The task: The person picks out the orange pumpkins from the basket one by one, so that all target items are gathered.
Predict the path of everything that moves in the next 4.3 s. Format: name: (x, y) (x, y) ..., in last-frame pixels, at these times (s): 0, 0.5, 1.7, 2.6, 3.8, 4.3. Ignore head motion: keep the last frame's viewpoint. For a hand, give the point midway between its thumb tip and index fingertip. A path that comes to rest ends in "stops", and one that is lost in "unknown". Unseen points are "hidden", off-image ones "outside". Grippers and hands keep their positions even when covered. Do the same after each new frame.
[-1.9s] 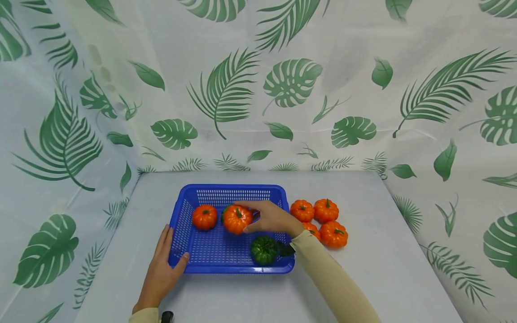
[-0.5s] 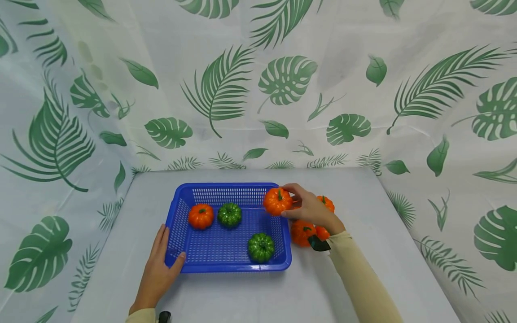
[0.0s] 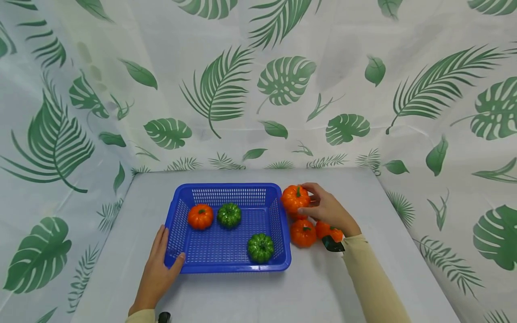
orange pumpkin: (295, 199) (312, 197) (347, 199) (347, 204) stops
right hand: (307, 197) (323, 196) (359, 198) (359, 203) (356, 204) (362, 201)

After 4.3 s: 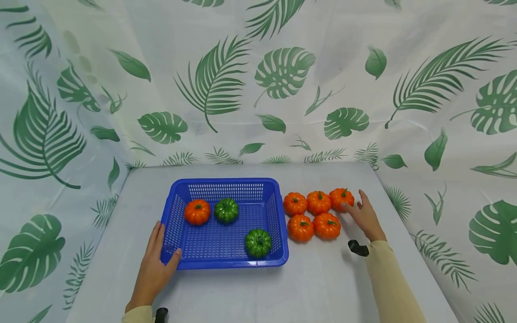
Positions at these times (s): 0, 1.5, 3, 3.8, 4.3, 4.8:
right hand: (360, 196) (329, 182) (258, 187) (234, 197) (218, 202) (207, 208)

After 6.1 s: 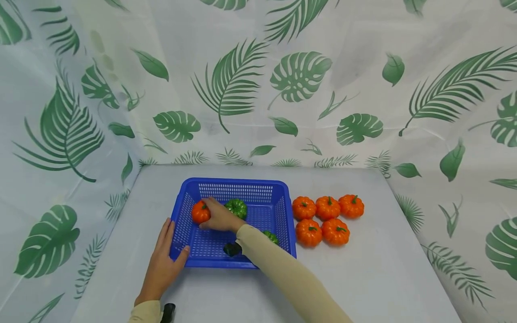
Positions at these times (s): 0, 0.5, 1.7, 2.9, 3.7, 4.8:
orange pumpkin: (202, 213) (202, 212) (202, 213) (201, 212) (210, 205) (239, 204)
right hand: (209, 212) (211, 210) (211, 211) (210, 210) (218, 203) (247, 202)

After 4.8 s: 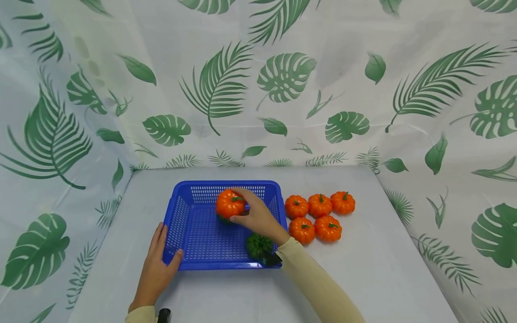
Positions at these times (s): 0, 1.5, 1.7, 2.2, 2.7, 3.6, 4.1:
orange pumpkin: (230, 205) (288, 202) (296, 202) (322, 205) (349, 211) (368, 221) (365, 225)
right hand: (239, 203) (298, 201) (306, 202) (332, 204) (358, 207) (378, 219) (376, 224)

